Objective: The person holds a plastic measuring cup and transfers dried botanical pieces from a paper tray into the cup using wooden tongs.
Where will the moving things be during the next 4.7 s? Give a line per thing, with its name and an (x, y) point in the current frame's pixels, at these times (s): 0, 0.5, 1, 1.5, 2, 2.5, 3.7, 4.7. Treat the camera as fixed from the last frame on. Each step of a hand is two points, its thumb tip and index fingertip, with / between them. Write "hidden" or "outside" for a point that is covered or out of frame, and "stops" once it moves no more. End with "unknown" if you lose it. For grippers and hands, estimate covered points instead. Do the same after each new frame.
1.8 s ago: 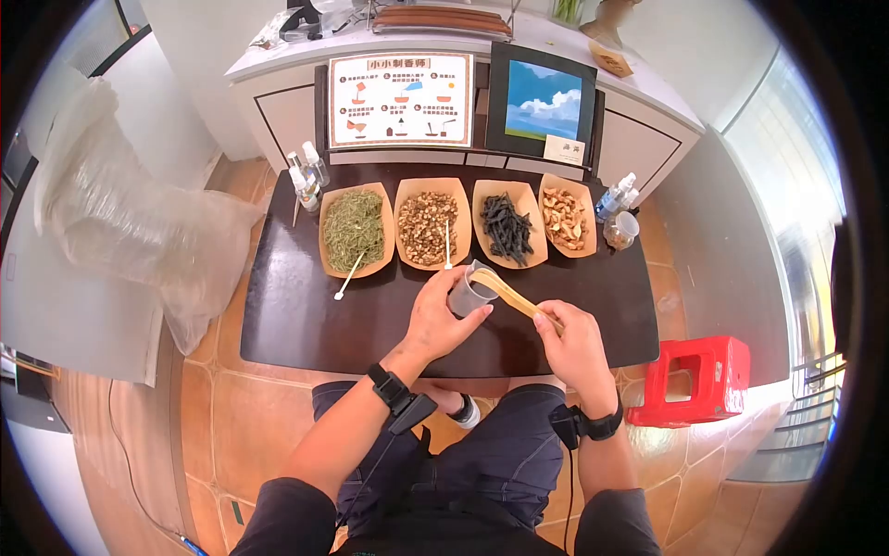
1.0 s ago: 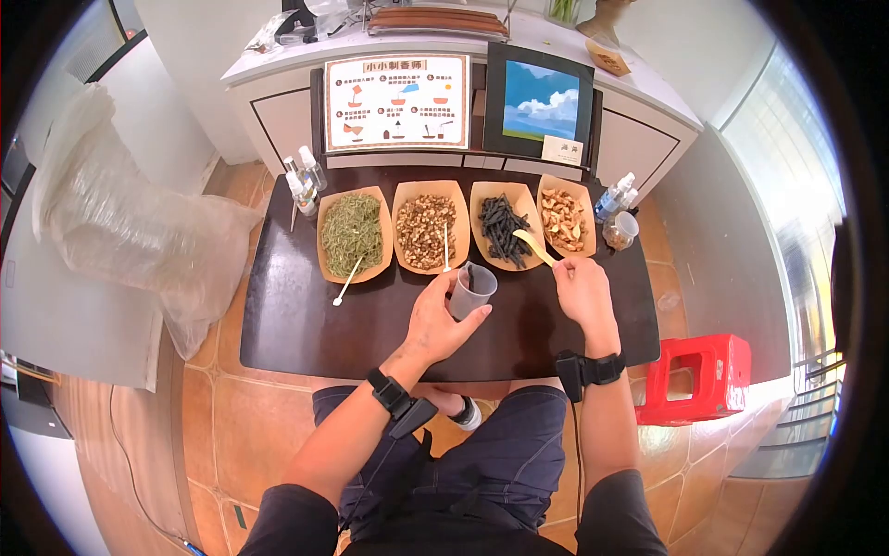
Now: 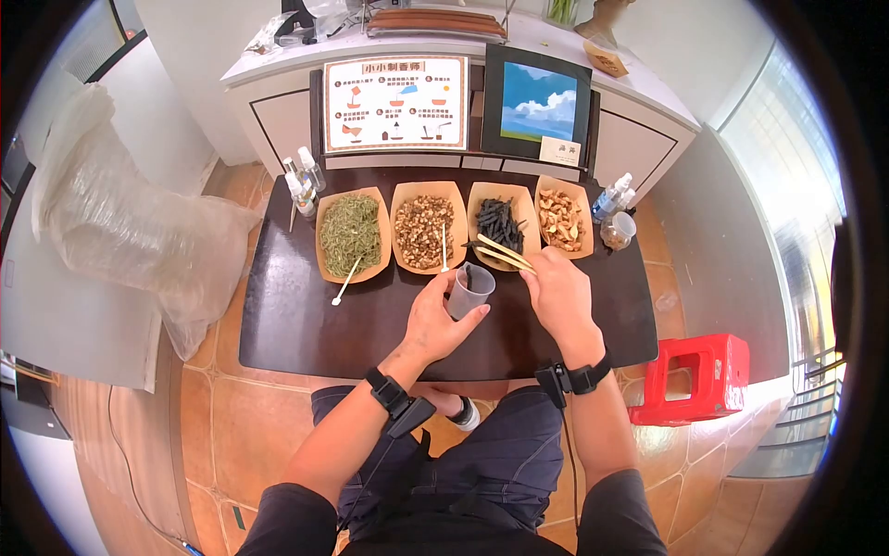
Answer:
wooden tongs: (506, 254) (508, 271) (541, 252) (529, 251) (537, 255) (521, 278) (527, 259) (526, 279)
black dried botanical strip: (474, 245) (472, 267) (464, 273) (465, 274) (464, 274) (464, 273) hidden hidden
right hand: (525, 272)/(530, 266) (534, 294)/(534, 289) (563, 277)/(562, 278) (550, 266)/(552, 270) (560, 280)/(557, 279) (549, 302)/(545, 301) (552, 272)/(553, 278) (558, 297)/(554, 300)

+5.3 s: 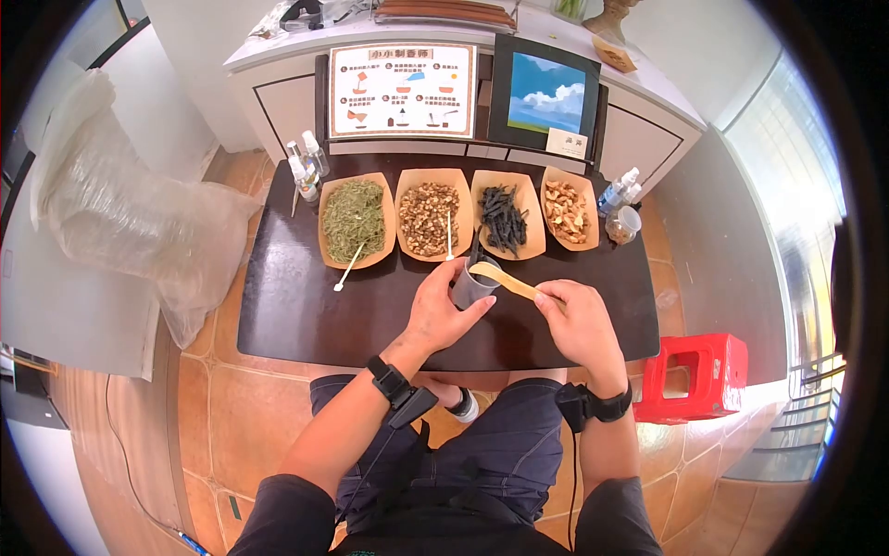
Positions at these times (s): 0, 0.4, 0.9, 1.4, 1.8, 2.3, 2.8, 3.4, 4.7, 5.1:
wooden tongs: (508, 282) (518, 284) (531, 244) (534, 255) (536, 252) (514, 285) (550, 252) (545, 234) (530, 216) (555, 231)
right hand: (541, 298)/(539, 294) (550, 302)/(550, 300) (556, 258)/(557, 265) (558, 272)/(558, 287) (559, 278)/(552, 289) (547, 302)/(545, 299) (574, 272)/(577, 274) (569, 253)/(571, 251) (548, 231)/(550, 235) (573, 254)/(572, 254)

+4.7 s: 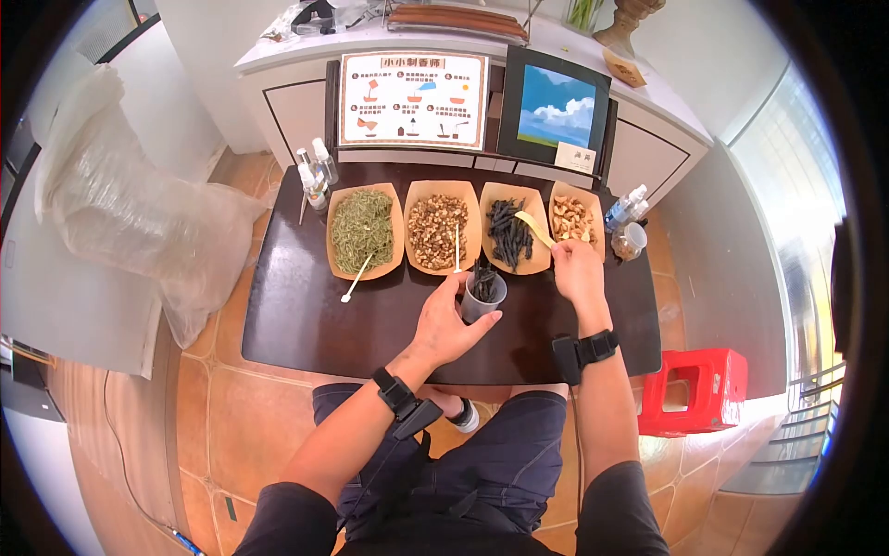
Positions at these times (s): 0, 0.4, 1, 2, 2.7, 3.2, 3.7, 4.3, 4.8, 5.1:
wooden tongs: (538, 231) (563, 247) (530, 295) (550, 246) (516, 304) (557, 262) (548, 256) (520, 309) (551, 247) (543, 242)
right hand: (555, 246)/(557, 250) (580, 271)/(578, 271) (553, 323)/(553, 318) (568, 267)/(569, 275) (548, 325)/(547, 320) (576, 280)/(579, 284) (565, 269)/(569, 278) (550, 330)/(552, 324) (562, 261)/(568, 269) (556, 256)/(563, 268)

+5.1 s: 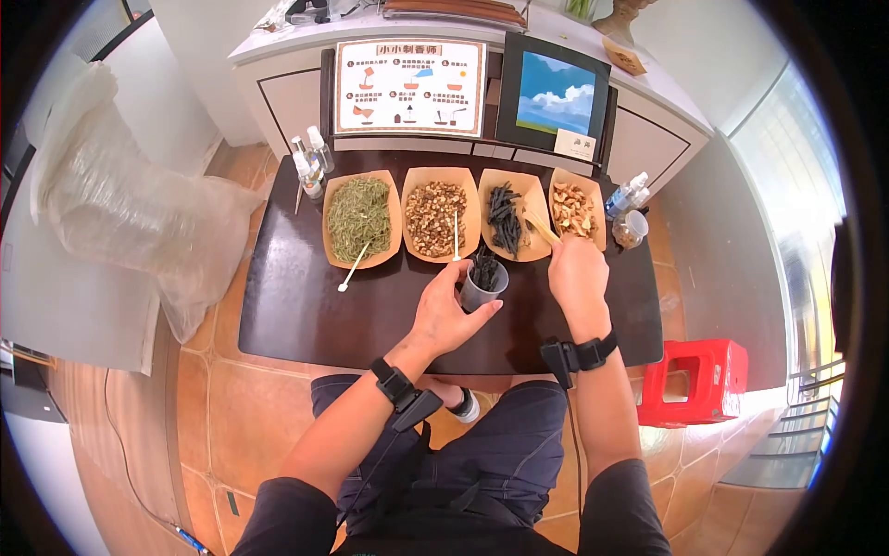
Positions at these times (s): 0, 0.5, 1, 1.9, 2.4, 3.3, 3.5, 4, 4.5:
wooden tongs: (543, 229) (522, 289) (545, 238) (532, 224) (528, 285) (521, 221) (530, 224) (531, 287) (545, 240)
right hand: (556, 243)/(564, 255) (548, 314)/(550, 305) (562, 257)/(563, 260) (550, 240)/(551, 252) (555, 309)/(553, 304) (541, 234)/(543, 249) (548, 240)/(551, 253) (559, 314)/(560, 306) (566, 261)/(565, 264)

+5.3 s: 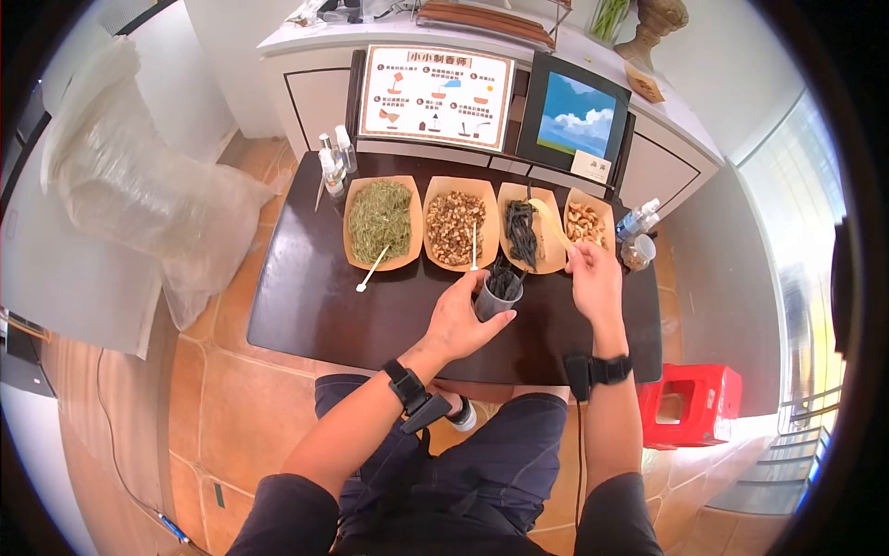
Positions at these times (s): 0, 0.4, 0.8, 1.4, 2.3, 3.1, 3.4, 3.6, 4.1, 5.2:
wooden tongs: (554, 227) (527, 297) (536, 320) (553, 228) (577, 274) (561, 261) (551, 243) (553, 238) (569, 272) (553, 257)
right hand: (572, 252)/(572, 253) (546, 328)/(548, 319) (560, 343)/(560, 337) (567, 243)/(566, 249) (601, 301)/(600, 292) (580, 281)/(582, 283) (568, 261)/(571, 265) (570, 259)/(570, 263) (585, 294)/(583, 288) (570, 272)/(571, 277)

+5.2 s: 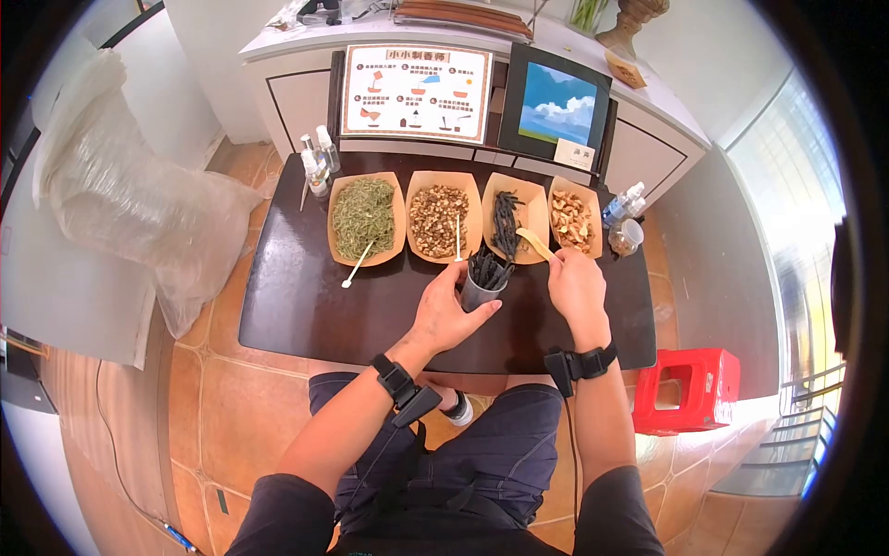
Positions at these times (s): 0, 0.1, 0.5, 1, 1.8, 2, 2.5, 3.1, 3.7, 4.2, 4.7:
wooden tongs: (538, 245) (540, 244) (552, 257) (520, 294) (536, 252) (536, 243) (534, 242) (541, 244) (556, 246) (551, 245) (544, 237)
right hand: (555, 259)/(557, 264) (556, 259)/(558, 263) (569, 275)/(569, 268) (543, 325)/(544, 314) (555, 267)/(558, 270) (555, 260)/(556, 264) (550, 256)/(555, 260) (558, 258)/(561, 266) (573, 262)/(575, 266) (567, 263)/(568, 274) (558, 252)/(562, 264)

